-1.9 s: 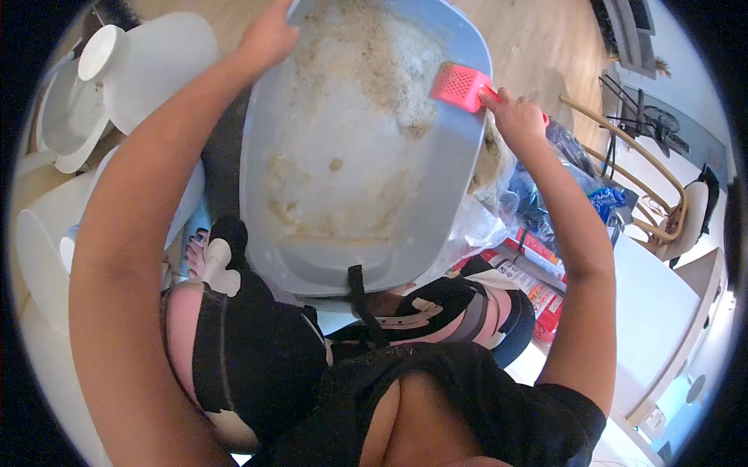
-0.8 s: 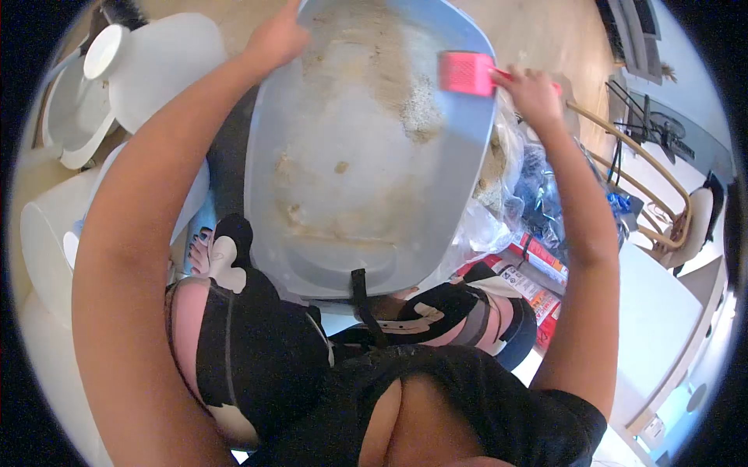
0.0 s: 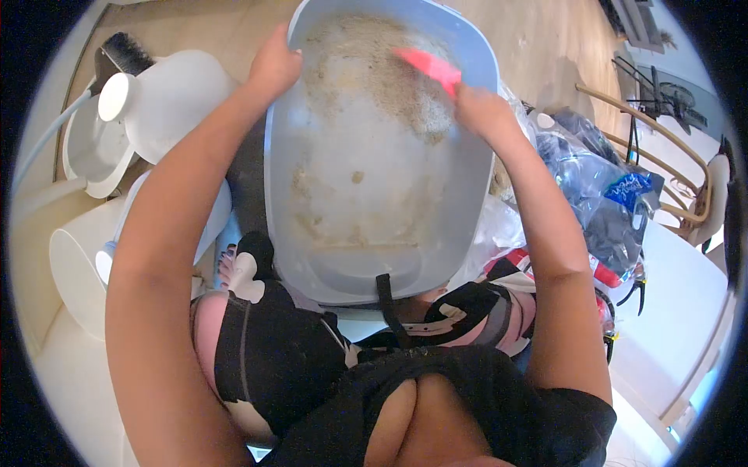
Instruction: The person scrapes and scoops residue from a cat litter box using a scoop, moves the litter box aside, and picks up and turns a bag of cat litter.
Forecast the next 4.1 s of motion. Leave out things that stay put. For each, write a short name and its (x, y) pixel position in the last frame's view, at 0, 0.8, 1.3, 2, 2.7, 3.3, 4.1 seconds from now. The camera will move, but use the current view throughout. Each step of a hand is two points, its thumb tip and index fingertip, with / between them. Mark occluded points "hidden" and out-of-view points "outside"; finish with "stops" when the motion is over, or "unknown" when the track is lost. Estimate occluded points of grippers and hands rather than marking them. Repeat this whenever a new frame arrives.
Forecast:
pink litter scoop: (435, 70) (401, 47) (376, 45) (386, 37) (358, 65) (354, 46) (353, 51)
left hand: (299, 50)/(288, 25) (291, 56)/(286, 40) (291, 52)/(284, 32) (291, 51)/(284, 36) (287, 54)/(281, 37) (297, 48)/(283, 35) (295, 28)/(286, 38)
right hand: (459, 104)/(461, 105) (425, 87)/(428, 87) (383, 87)/(391, 73) (389, 71)/(394, 56) (377, 99)/(384, 79) (370, 79)/(375, 59) (369, 86)/(371, 73)

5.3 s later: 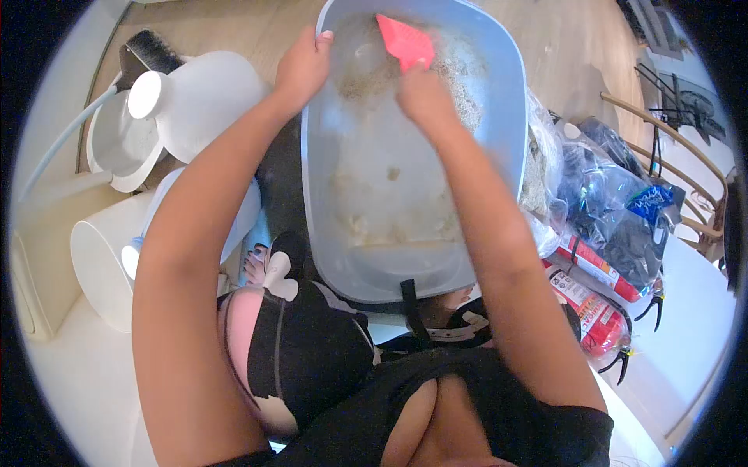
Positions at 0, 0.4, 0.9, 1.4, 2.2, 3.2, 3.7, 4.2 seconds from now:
pink litter scoop: (409, 47) (401, 44) (391, 65) (427, 70) (455, 77) (503, 99) (499, 73) (441, 51)
right hand: (407, 82)/(411, 72) (410, 83)/(420, 62) (401, 99)/(411, 85) (445, 103)/(449, 82) (474, 105)/(475, 102) (538, 133)/(528, 109) (541, 82)/(516, 66) (482, 62)/(473, 52)

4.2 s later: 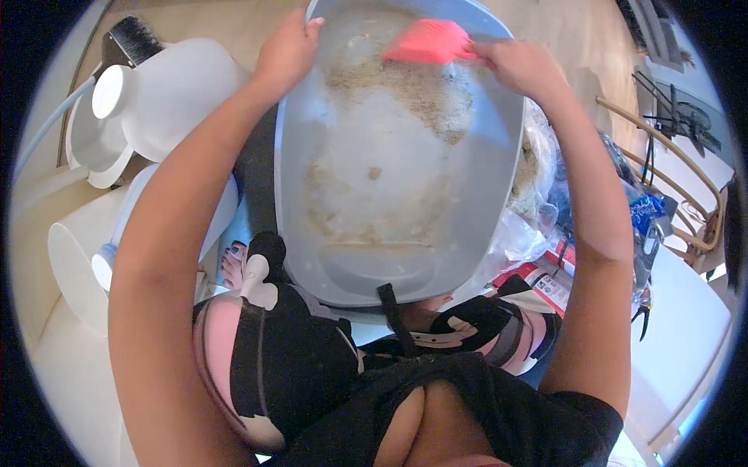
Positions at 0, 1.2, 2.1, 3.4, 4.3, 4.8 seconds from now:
light blue litter box tray: (394, 145) (397, 151) (388, 140) (455, 161) (455, 161) (405, 143)
pink litter scoop: (438, 43) (507, 103) (552, 239) (517, 235) stops
clear plastic bag of used litter: (528, 181) (528, 181) (528, 181) (513, 187) (514, 186) (500, 190)
left hand: (319, 18)/(306, 21) (323, 20)/(306, 28) (350, 10)/outside (524, 180)/(524, 178) (517, 157)/(528, 162) (291, 176)/(266, 155)
right hand: (481, 58)/(472, 47) (534, 159)/(534, 138) (569, 278)/(562, 271) (542, 205)/(542, 202) (581, 202)/(585, 197) (487, 230)/(497, 214)

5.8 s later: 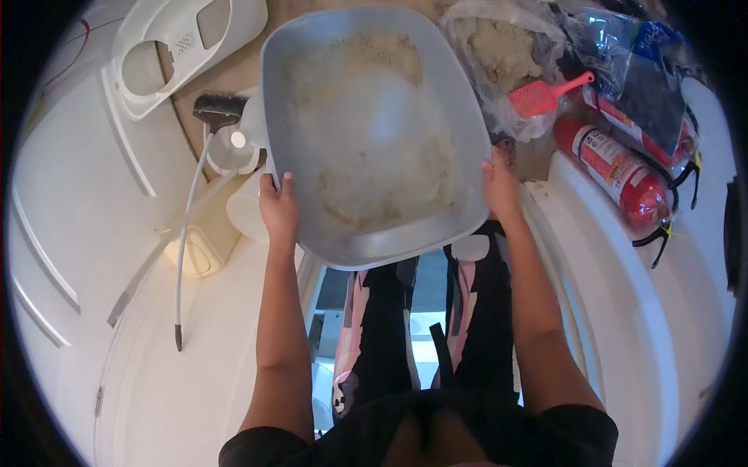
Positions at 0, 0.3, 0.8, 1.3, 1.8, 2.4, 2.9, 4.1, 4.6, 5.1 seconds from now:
light blue litter box tray: (374, 138) (373, 142) (379, 149) (381, 159) (526, 193) (592, 199) (608, 200) (417, 142) (354, 135) (359, 105)
left hand: (288, 176)/(282, 179) (286, 173)/(280, 175) (303, 184)/(294, 191) (300, 207)/(291, 202) (645, 229)/(612, 205) (725, 213)/(716, 196) unknown
right hand: (486, 163)/(493, 148) (486, 172)/(492, 157) (480, 180)/(489, 167) (489, 193)/(495, 189) (544, 243)/(551, 222) (552, 240)/(552, 220) (558, 238)/(562, 215) (483, 233)/(494, 206) (575, 85)/(573, 75) (581, 130)/(585, 121)

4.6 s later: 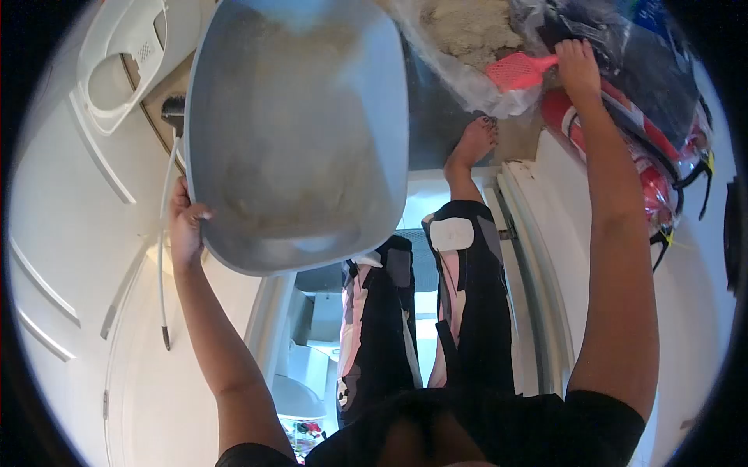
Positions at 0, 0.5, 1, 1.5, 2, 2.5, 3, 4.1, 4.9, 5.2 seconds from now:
light blue litter box tray: (299, 134) (305, 98) (324, 119) (330, 141) (331, 140) (329, 147) (341, 148) (341, 148) (345, 150) (344, 156)
pink litter scoop: (524, 70) (532, 81) (382, 71) (324, 52) (370, 56) (395, 72) (397, 74) (318, 97) (305, 76) (338, 57)
left hand: (205, 211)/(200, 190) (239, 176)/(221, 158) (269, 207)/(255, 180) (301, 224)/(285, 191) (298, 226)/(287, 195) (296, 230)/(281, 196) (302, 234)/(291, 200) (304, 228)/(291, 201) (315, 232)/(298, 204) (306, 236)/(293, 204)
right hand: (565, 59)/(563, 47) (570, 114)/(575, 103) (413, 130)/(408, 105) (336, 97)/(333, 78) (384, 97)/(379, 78) (406, 113)/(404, 96) (413, 115)/(408, 97) (334, 141)/(327, 123) (340, 109)/(327, 94) (386, 75)/(368, 64)

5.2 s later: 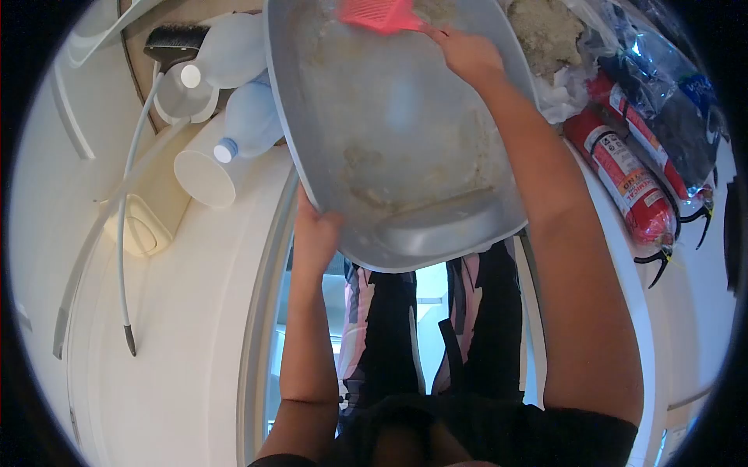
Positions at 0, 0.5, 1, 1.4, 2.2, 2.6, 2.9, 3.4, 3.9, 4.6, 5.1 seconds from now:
light blue litter box tray: (401, 124) (404, 110) (409, 107) (409, 115) (419, 112) (414, 110) (408, 110) (412, 108) (415, 109) (426, 106) (425, 103)
pink litter scoop: (383, 14) (378, 9) (433, 1) (463, 47) (475, 179) (473, 172) (455, 172) (448, 192) (438, 191) (405, 130) (410, 116)
left hand: (335, 218)/(318, 174) (349, 212)/(326, 168) (351, 210)/(330, 169) (338, 203)/(322, 159) (343, 191)/(323, 147) (324, 184)/(302, 135) (321, 187)/(302, 140) (321, 188)/(305, 140) (329, 190)/(317, 143) (345, 189)/(325, 143) (342, 184)/(324, 138)
right hand: (453, 47)/(433, 30) (405, 61)/(400, 46) (455, 45)/(449, 29) (475, 73)/(474, 58) (513, 196)/(503, 187) (515, 184)/(502, 175) (496, 196)/(485, 182) (485, 222)/(475, 204) (474, 232)/(472, 219) (450, 190)/(442, 166) (479, 161)/(455, 135)

